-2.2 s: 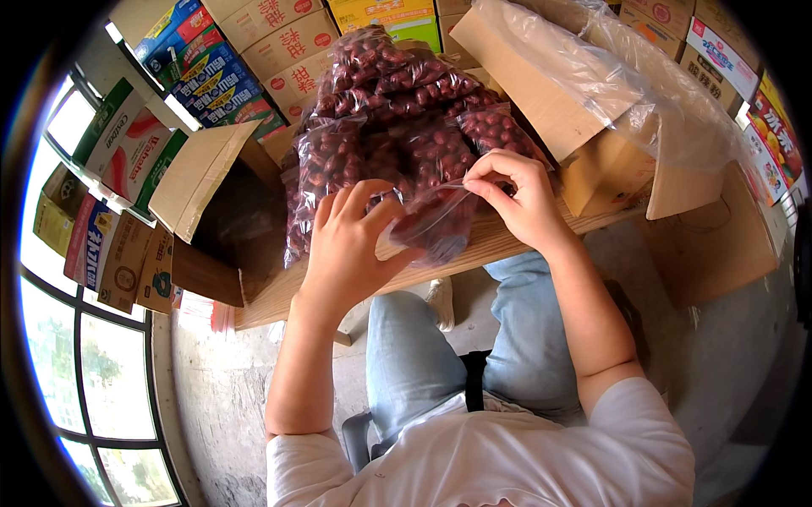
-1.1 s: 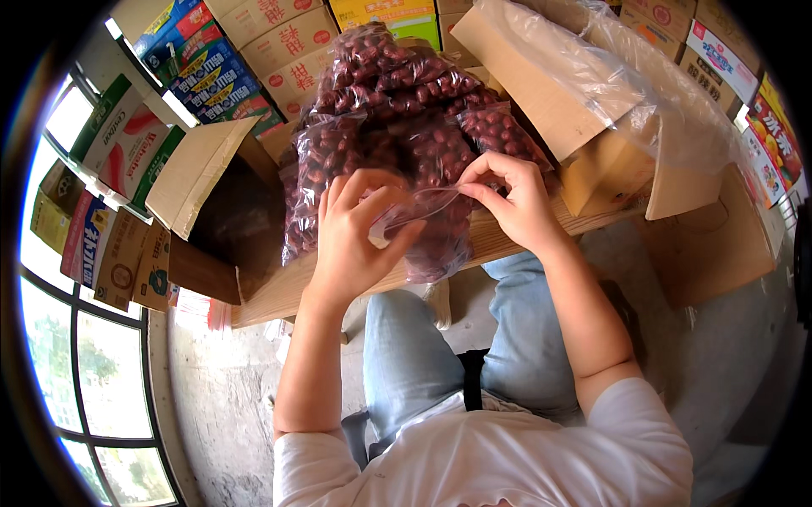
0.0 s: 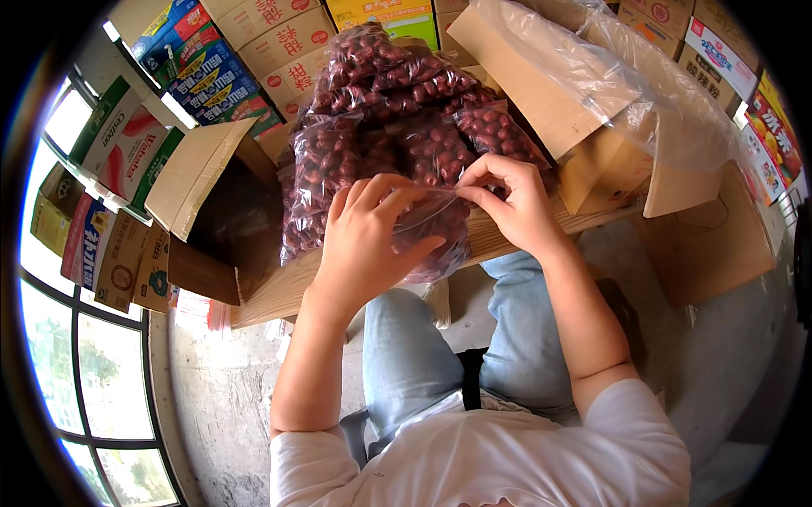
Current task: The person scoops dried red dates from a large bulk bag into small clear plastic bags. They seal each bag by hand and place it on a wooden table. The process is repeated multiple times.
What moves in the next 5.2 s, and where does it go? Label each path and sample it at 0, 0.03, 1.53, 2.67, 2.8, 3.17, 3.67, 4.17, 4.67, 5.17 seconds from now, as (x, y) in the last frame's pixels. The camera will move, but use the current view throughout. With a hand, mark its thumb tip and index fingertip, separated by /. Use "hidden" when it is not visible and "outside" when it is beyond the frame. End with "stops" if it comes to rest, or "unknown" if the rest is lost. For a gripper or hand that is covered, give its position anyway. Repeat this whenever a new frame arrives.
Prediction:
left hand: (428, 240)/(424, 196) (429, 243)/(425, 199) (394, 224)/(383, 210) (396, 220)/(391, 214) (394, 217)/(388, 213) (407, 231)/(404, 208) (411, 225)/(411, 206) (427, 214)/(421, 203) (428, 212)/(423, 208) (431, 211)/(426, 209)

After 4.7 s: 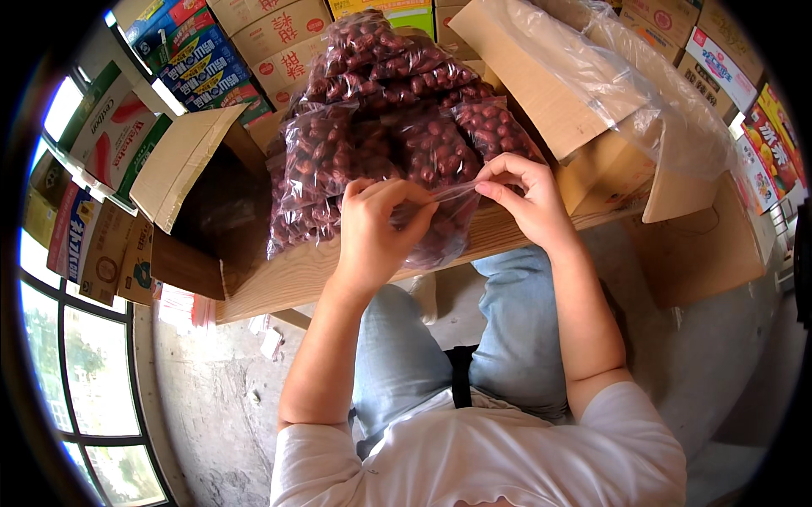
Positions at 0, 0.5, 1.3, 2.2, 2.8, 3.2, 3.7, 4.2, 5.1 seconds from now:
clear zip bag filled with red dates: (441, 228) (443, 229) (442, 232) (437, 235) (440, 240) (443, 238) (439, 236) (449, 235) (465, 238)
left hand: (425, 207)/(420, 203) (428, 207)/(423, 204) (431, 210)/(426, 209) (407, 222)/(403, 211) (420, 230)/(410, 217) (421, 213)/(416, 214) (402, 234)/(387, 209) (441, 233)/(439, 205) (460, 227)/(468, 203)
right hand: (479, 185)/(480, 182) (479, 185)/(481, 182) (464, 195)/(470, 191) (460, 192)/(464, 193) (464, 196)/(467, 196) (470, 194)/(474, 196) (466, 197)/(470, 198) (482, 199)/(477, 177) (467, 238)/(467, 198)

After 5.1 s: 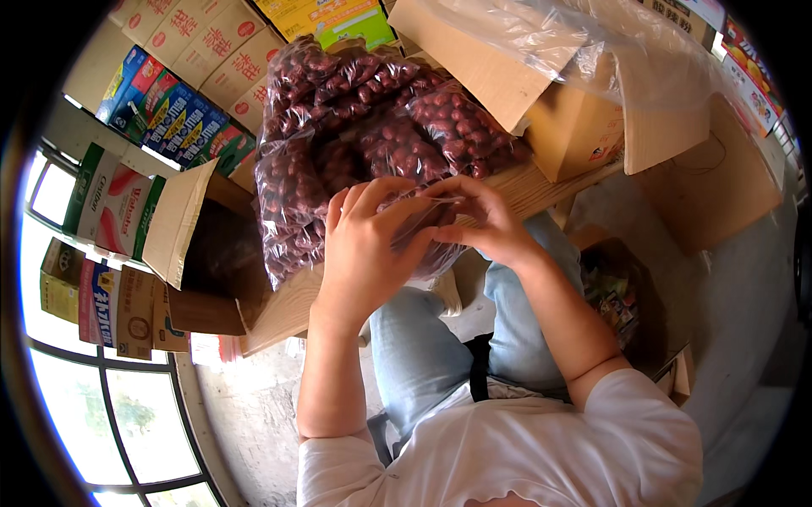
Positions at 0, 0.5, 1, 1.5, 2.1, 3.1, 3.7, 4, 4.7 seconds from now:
left hand: (422, 228)/(423, 202) (408, 228)/(404, 214) (395, 230)/(389, 226) stops
right hand: (434, 236)/(427, 196) (437, 221)/(430, 196) (435, 200)/(433, 196) (431, 201)/(432, 198) (423, 209)/(426, 202) stops

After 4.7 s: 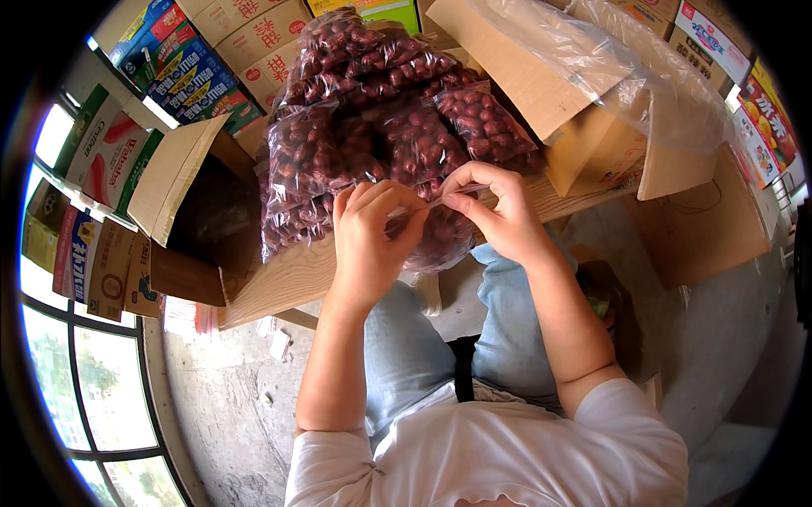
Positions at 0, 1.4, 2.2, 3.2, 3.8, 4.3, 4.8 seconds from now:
left hand: (417, 212)/(415, 210) (429, 205)/(421, 202) (414, 224)/(397, 207) (370, 234)/(364, 230) (374, 232)/(371, 230) (381, 225)/(379, 221) (388, 223)/(385, 222)
right hand: (449, 197)/(449, 194) (473, 182)/(474, 179) (442, 198)/(448, 197) stops

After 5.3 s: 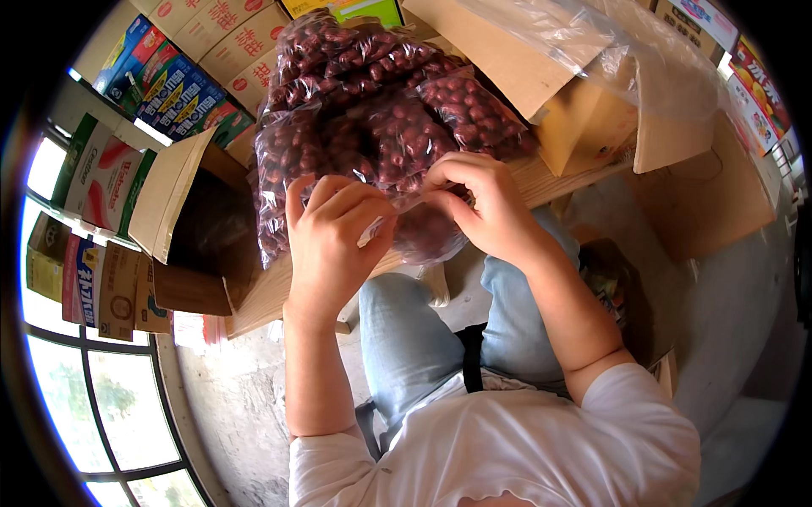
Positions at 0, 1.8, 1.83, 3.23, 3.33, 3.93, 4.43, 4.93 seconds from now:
clear zip bag filled with red dates: (425, 227) (427, 221) (426, 222) (429, 213) (431, 220) (430, 245) (390, 126) (374, 119)
left hand: (383, 217)/(384, 215) (380, 220)/(364, 221) (376, 223)/(358, 225) (446, 244)/(411, 202) (445, 250)/(413, 207) (369, 241)/(357, 245) (293, 262)/(303, 248) (290, 268)/(293, 258)
right hand: (438, 192)/(437, 189) (459, 179)/(462, 177) (458, 179)/(461, 176) (444, 274)/(450, 188) (445, 277)/(445, 199) (446, 289)/(442, 220) (403, 134)/(401, 124) (385, 95)/(408, 81)

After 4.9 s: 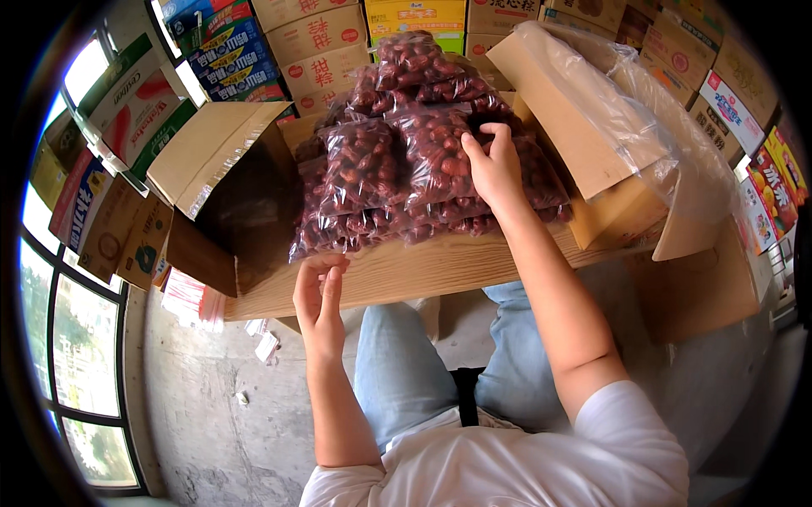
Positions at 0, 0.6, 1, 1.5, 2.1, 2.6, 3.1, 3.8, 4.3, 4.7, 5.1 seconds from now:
empty clear zip bag: hidden hidden hidden hidden hidden (248, 202) (360, 291) (535, 260) (568, 249) (541, 235) (470, 54)
left hand: (336, 269)/(341, 260) (360, 245)/(342, 209) (381, 201)/(381, 149) (407, 234)/(386, 181) (252, 227)/(251, 225) (238, 224)/(236, 228) (336, 342)/(331, 332) (472, 292)/(496, 263) (510, 238)/(495, 229) (479, 142)/(480, 132) outside
right hand: (464, 136)/(483, 130) (439, 179)/(464, 117) (447, 190)/(431, 140) (439, 225)/(445, 157) (516, 239)/(552, 207) (520, 237)/(547, 210) (454, 308)/(455, 232) (567, 255)/(586, 252) (596, 278)/(613, 253) (676, 185)/(693, 164) (662, 185)/(675, 174)

